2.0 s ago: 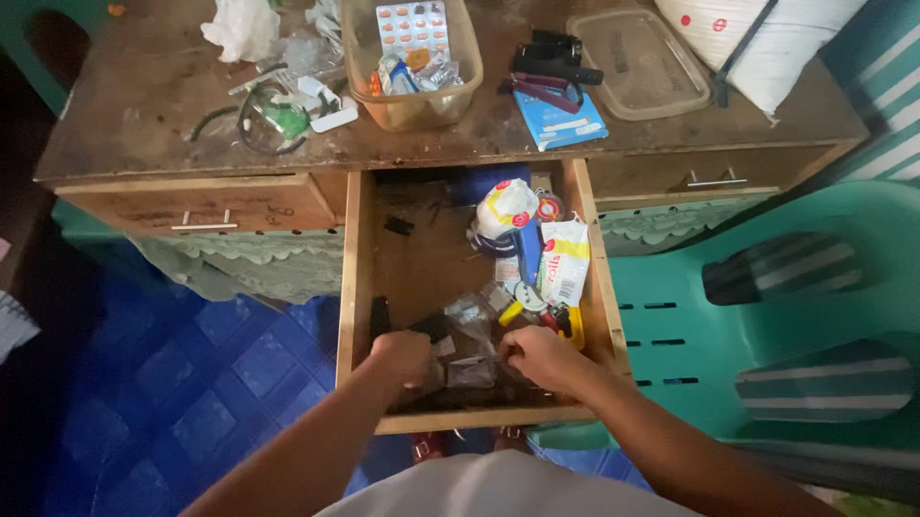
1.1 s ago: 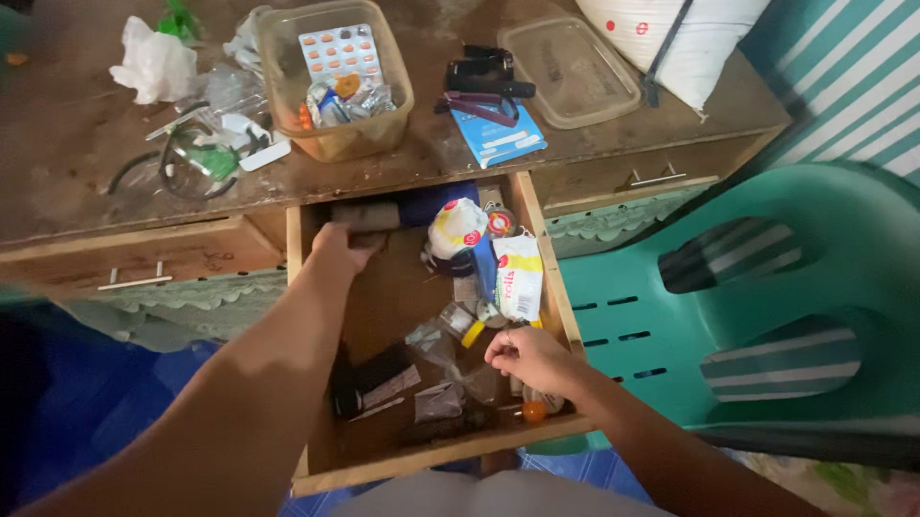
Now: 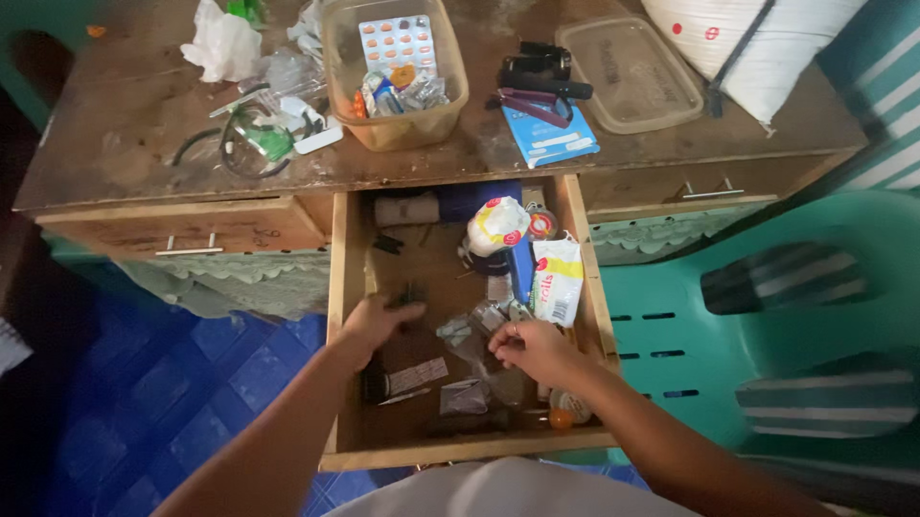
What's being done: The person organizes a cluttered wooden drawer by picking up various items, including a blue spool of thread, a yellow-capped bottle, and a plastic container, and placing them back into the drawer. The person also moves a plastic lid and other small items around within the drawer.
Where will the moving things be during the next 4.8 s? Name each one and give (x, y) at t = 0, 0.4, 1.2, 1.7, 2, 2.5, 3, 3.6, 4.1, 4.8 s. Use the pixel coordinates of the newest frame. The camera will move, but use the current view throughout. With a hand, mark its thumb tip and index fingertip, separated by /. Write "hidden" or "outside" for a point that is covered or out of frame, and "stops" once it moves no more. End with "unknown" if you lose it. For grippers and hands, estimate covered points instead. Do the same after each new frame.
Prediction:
crumpled white cotton rolls packet: (497, 225) (497, 225) (497, 225) (497, 225) (497, 225) (497, 225) (497, 225) (497, 225) (507, 226) (530, 332)
small black case: (407, 300) (475, 319) (500, 362) (496, 366) (511, 369) stops
left hand: (418, 320)/(410, 302) (438, 349)/(450, 326) (403, 349)/(400, 343) (428, 350)/(414, 350) (457, 310)/(453, 317) (482, 289)/(472, 271) (479, 348)/(482, 351) (449, 249)/(450, 240) (519, 240)/(509, 204) (526, 262)/(516, 261)
right hand: (494, 350)/(489, 347) (460, 337)/(457, 326) (495, 387)/(493, 348) (488, 369)/(483, 346) (481, 296)/(473, 296) (484, 271)/(478, 274) (534, 218)/(534, 218) (614, 169)/(611, 171) (650, 233)/(640, 232) (645, 226)/(634, 226)

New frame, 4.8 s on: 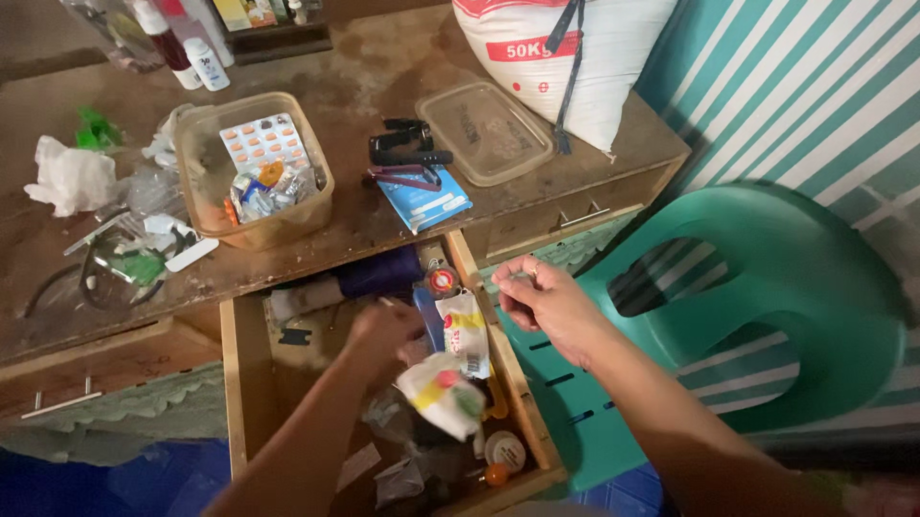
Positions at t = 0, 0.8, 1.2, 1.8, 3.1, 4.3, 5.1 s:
blue spool of thread: (379, 271) (398, 276) (417, 359) (326, 339) (353, 403) (357, 374) (366, 389)
crumpled white cotton rolls packet: (443, 393) (439, 466) stops
left hand: (426, 325)/(419, 325) (391, 310)/(367, 262) (410, 399)/(400, 343) (338, 342)/(342, 339) (298, 374)/(383, 394) (357, 380)/(378, 371) (369, 394)/(387, 387)
right hand: (503, 281)/(496, 282) (503, 313)/(496, 311) (405, 298)/(402, 298) (460, 340)/(457, 334) (439, 344)/(437, 351) (406, 376)/(403, 375) (402, 371)/(401, 366)

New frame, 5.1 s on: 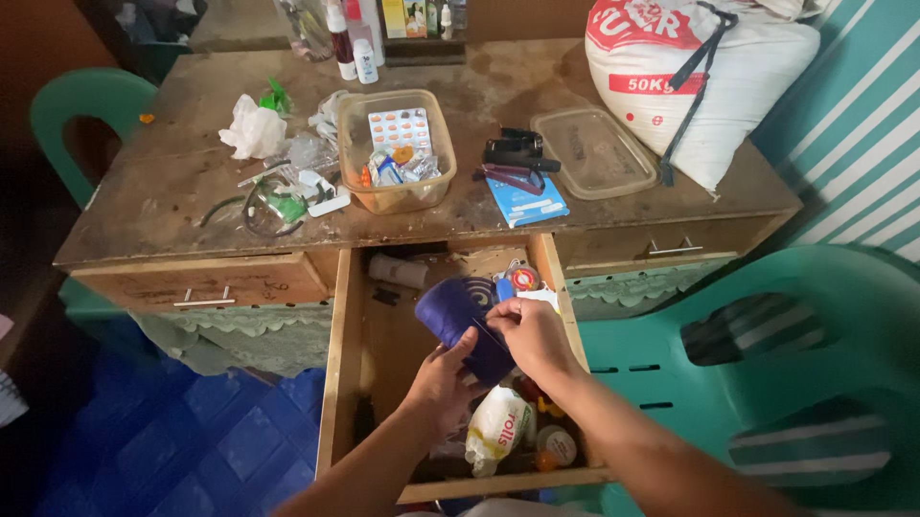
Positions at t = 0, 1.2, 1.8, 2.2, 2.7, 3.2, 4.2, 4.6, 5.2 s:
blue spool of thread: (464, 329) (443, 328) (469, 270) (480, 256) stops
crumpled white cotton rolls packet: (497, 428) (497, 428) (497, 428) (497, 428) (495, 410) (457, 391) stops
yellow-capped bottle: (488, 375) (488, 375) (488, 375) (488, 375) (488, 375) (486, 368) (514, 414) (529, 439) (536, 441)
left hand: (469, 331)/(477, 335) (455, 331)/(460, 346) (472, 254)/(484, 255) (472, 277)/(474, 278) (440, 367)/(444, 357) (465, 370)/(486, 353) (519, 447)/(532, 438) (506, 454)/(531, 414) (511, 451)/(517, 426)
right hand: (496, 322)/(494, 319) (483, 321)/(488, 308) (555, 330)/(550, 327) (553, 331)/(550, 333) (501, 423)/(488, 390) (527, 390)/(522, 387) (522, 461)/(516, 466) (527, 400)/(515, 391) (538, 404)/(525, 401)

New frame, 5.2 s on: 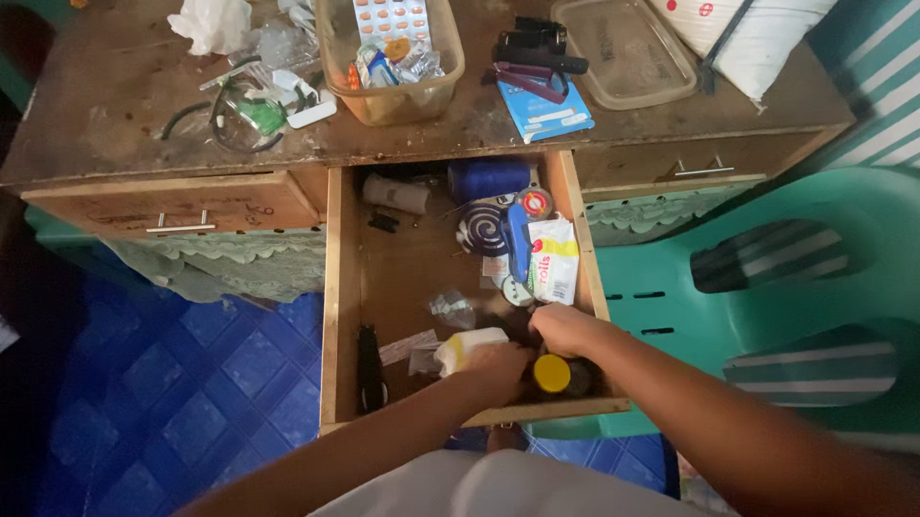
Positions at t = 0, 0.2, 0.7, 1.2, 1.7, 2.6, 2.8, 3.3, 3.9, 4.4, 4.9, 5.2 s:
crumpled white cotton rolls packet: (469, 350) (469, 350) (464, 359) (505, 307) (559, 323) (547, 334) stops
small white paper sachet: (424, 359) (424, 359) (424, 359) (424, 359) (424, 359) (419, 298) (415, 284) (411, 365) (398, 363) stops
small clear plastic scrap: hidden hidden hidden hidden hidden hidden hidden hidden (438, 276) (270, 59) hidden hidden
left hand: (526, 386)/(532, 361) (510, 395)/(514, 386) (459, 382)/(465, 333) (476, 314)/(481, 306) (404, 287)/(403, 276) (413, 301)/(401, 287) (413, 288)/(396, 266) (404, 372)/(413, 346) (428, 253)/(435, 250) (243, 53)/(231, 46) (345, 171)/(360, 170) (444, 304)/(440, 300)
right hand: (552, 337)/(538, 335) (547, 335)/(542, 336) (552, 344)/(543, 341) (515, 294)/(514, 273) (567, 318)/(554, 304) (524, 295)/(518, 289) (497, 338)/(481, 327) (487, 353)/(476, 336) (451, 280)/(452, 286) (460, 240)/(457, 245) (465, 252)/(461, 257) (452, 318)/(452, 314)

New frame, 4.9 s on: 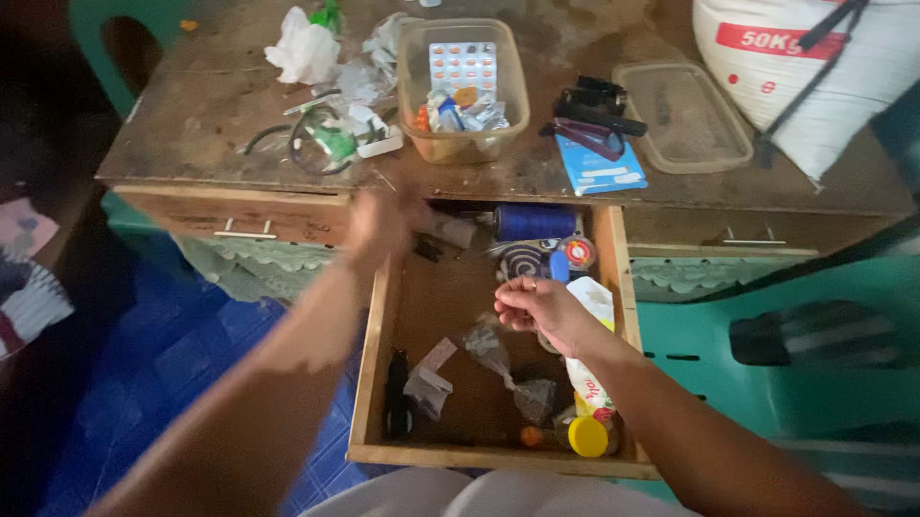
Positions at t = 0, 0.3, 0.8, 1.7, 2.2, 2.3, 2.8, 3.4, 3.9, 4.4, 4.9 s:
yellow-capped bottle: (586, 435) (586, 435) (586, 435) (586, 435) (586, 435) (586, 435) (586, 435) (586, 435) (586, 435) (564, 433) (543, 432)
small white paper sachet: (427, 391) (427, 391) (427, 391) (427, 391) (427, 391) (427, 391) (428, 419) (468, 381) (513, 408) (534, 424) (515, 409)
knotted clear plastic bag: (505, 371) (505, 371) (505, 371) (484, 364) (490, 351) (490, 351) (493, 350) (505, 342) (509, 316) (523, 337) (529, 351)
left hand: (399, 200)/(412, 201) (476, 339)/(472, 335) (425, 340)/(438, 324) (436, 347)/(446, 337) (434, 369)/(439, 364) (424, 378)/(428, 374) (420, 414)/(411, 398) (463, 375)/(452, 356) (513, 403)/(501, 384) (528, 426)/(526, 402) (514, 397)/(517, 399)
right hand: (505, 293)/(500, 297) (482, 355)/(481, 350) (492, 405)/(486, 391) (507, 384)/(503, 370) (494, 419)/(485, 397) (494, 419)/(477, 401) (534, 390)/(516, 370) (516, 347)/(518, 340) (509, 308)/(510, 301) (528, 329)/(522, 318) (566, 427)/(535, 390)

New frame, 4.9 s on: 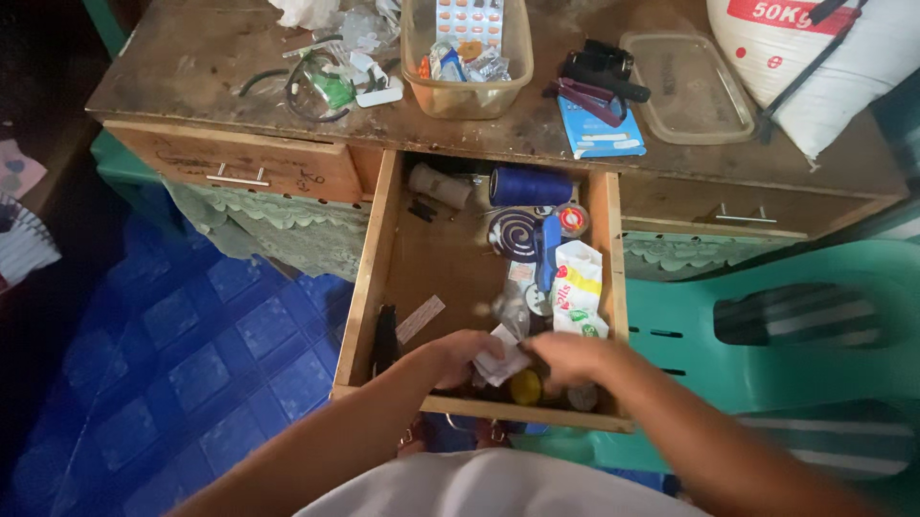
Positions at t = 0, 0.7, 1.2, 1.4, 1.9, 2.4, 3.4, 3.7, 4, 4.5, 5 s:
crumpled white cotton rolls packet: (581, 323) (581, 323) (581, 323) (581, 323) (582, 354) (581, 344) (590, 337) stops
yellow-capped bottle: (526, 385) (532, 357) (521, 386) stops
small orange-capped bottle: hidden hidden hidden hidden hidden hidden hidden (473, 323) (478, 333) (456, 314) (499, 325)
small white paper sachet: (500, 356) (477, 336) (478, 336) (486, 342) (474, 335) (484, 343) (481, 342) (489, 337) (511, 300) (506, 353) (501, 356)
left hand: (500, 354)/(503, 357) (476, 331)/(479, 335) (476, 329)/(481, 335) (486, 337)/(494, 344) (474, 331)/(474, 335) (483, 345)/(478, 333) (479, 342)/(474, 331) (488, 336)/(487, 322) (467, 302)/(483, 318) (467, 313)/(460, 298) (500, 328)/(492, 309)
right hand: (549, 383)/(521, 348) (544, 380)/(528, 339) (544, 369)/(533, 368) (540, 372)/(537, 376) (551, 323)/(556, 316) (557, 326)/(553, 303) (537, 339)/(529, 338) (497, 328)/(498, 310) (517, 291)/(513, 275) (516, 338)/(497, 327) (511, 326)/(508, 316)

